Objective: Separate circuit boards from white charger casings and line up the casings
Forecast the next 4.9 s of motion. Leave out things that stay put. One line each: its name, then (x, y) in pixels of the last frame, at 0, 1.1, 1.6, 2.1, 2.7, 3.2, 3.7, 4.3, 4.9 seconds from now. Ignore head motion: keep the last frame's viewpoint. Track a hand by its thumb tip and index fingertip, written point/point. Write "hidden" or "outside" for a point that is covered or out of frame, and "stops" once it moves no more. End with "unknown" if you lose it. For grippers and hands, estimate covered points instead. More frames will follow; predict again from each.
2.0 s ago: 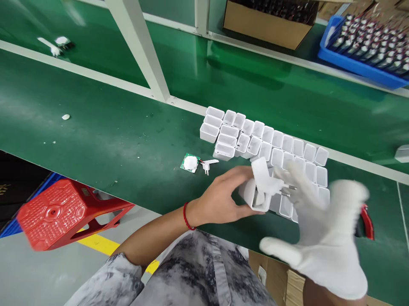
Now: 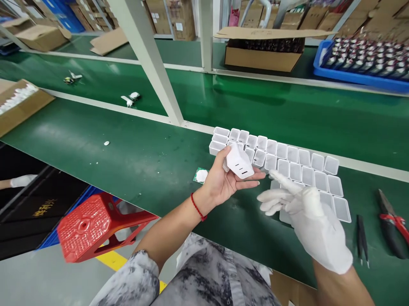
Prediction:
white charger casing: (240, 162) hidden (303, 126) stops
green circuit board with plug: (201, 176) (196, 173) (198, 178) (262, 195) (302, 197) (278, 196) (277, 199) (275, 204) (269, 198)
white charger casing: (231, 164) (231, 164) (231, 164) (231, 164) (229, 171) (245, 185) (247, 193) (251, 196) (253, 195)
left hand: (228, 147)/(251, 156) (204, 184)/(203, 156) (203, 191)/(204, 173) (260, 207)/(251, 173) (231, 177)/(232, 177) (254, 190)/(255, 171) (256, 209)/(253, 174) (262, 216)/(264, 181) (265, 215)/(272, 180)

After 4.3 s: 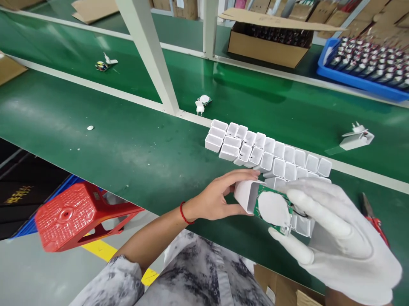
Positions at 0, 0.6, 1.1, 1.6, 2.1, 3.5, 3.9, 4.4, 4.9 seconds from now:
green circuit board with plug: (273, 208) (267, 200) (266, 196) (262, 196) (250, 184) (256, 196) (252, 194) (254, 194) (256, 188)
white charger casing: (247, 196) (249, 194) (248, 192) (246, 192) (247, 186) (260, 194) (255, 195) (259, 196) (259, 188)
left hand: (256, 217)/(261, 181) (259, 216)/(270, 181) (259, 214)/(270, 177) (256, 215)/(266, 178) (256, 211)/(252, 173) (257, 211)/(261, 184) (252, 212)/(253, 175) (255, 207)/(265, 182) (253, 202)/(262, 175)
right hand: (276, 214)/(290, 185) (273, 208)/(274, 180) (272, 204)/(271, 184) (269, 199)/(262, 185) unknown

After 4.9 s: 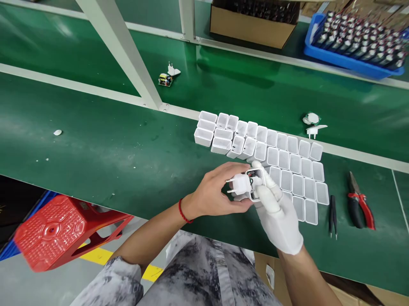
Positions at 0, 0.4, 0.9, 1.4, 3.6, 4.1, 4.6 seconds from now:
green circuit board with plug: (252, 184) (245, 177) (236, 168) (310, 178) outside hidden hidden
white charger casing: (255, 184) (252, 163) (260, 163) (309, 186) (406, 138) hidden hidden
green circuit board with plug: (311, 119) (311, 119) (311, 119) (311, 119) hidden hidden (297, 209)
white charger casing: (203, 137) (203, 137) (203, 137) (203, 137) (205, 139) (214, 181) (243, 194)
left hand: (250, 198)/(257, 170) (249, 147)/(242, 161) (241, 134)/(254, 152) (305, 198)/(302, 153) (197, 149)/(199, 129) (216, 182)/(213, 183) (247, 204)/(247, 176)
right hand: (258, 182)/(250, 162) (323, 171)/(252, 153) (348, 185)/(257, 161) (292, 195)/(299, 146) unknown

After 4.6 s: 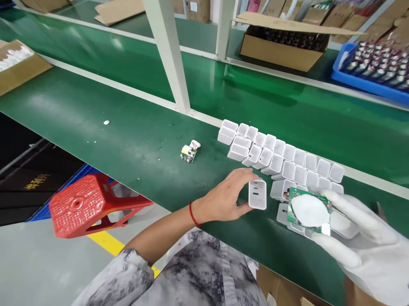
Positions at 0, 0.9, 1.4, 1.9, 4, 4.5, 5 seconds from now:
green circuit board with plug: (309, 211) (307, 212) (287, 211) (282, 208) (264, 195) (277, 213) (272, 198)
white charger casing: (258, 195) (266, 193) (265, 200) (266, 201) (263, 195) (281, 213) (275, 195)
left hand: (259, 207)/(263, 179) (265, 210)/(282, 174) (274, 210)/(281, 188) (276, 208)/(286, 188) (275, 214)/(266, 180) (277, 217)/(285, 205) (276, 217)/(272, 202)
right hand: (301, 222)/(323, 190) (312, 219)/(332, 187) (305, 215)/(303, 204) (301, 210)/(302, 212) (295, 212)/(320, 176) (260, 205)/(259, 187) (276, 191)/(271, 170)

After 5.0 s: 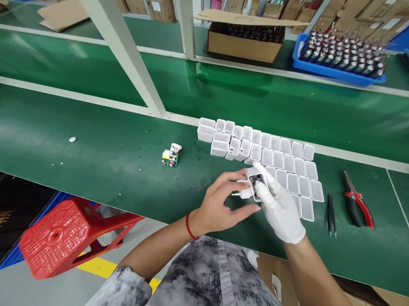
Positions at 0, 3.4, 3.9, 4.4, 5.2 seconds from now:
green circuit board with plug: (254, 187) (363, 130) stops
white charger casing: (256, 184) (361, 138) stops
green circuit board with plug: (169, 157) (298, 228) (300, 223) (301, 216) hidden
white charger casing: (273, 197) (273, 197) (278, 199) (267, 209) (255, 210)
left hand: (258, 205)/(251, 192) (299, 237)/(292, 201) (274, 211)/(269, 211) (267, 226)/(266, 217) (259, 226)/(269, 195)
right hand: (255, 181)/(251, 161) (300, 219)/(284, 203) unknown

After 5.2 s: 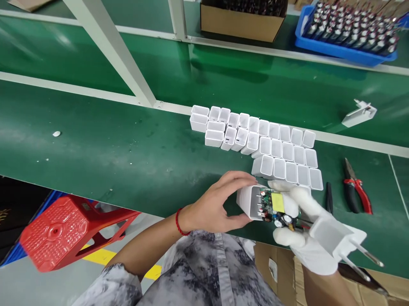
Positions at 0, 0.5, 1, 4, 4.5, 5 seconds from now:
green circuit board with plug: hidden hidden (290, 197) hidden hidden (280, 192)
white charger casing: (250, 201) (252, 198) (257, 195) stops
left hand: (254, 218)/(265, 185) (257, 212)/(272, 181) (261, 210)/(272, 177) (269, 224)/(280, 179) (271, 224)/(280, 179) (263, 218)/(277, 180)

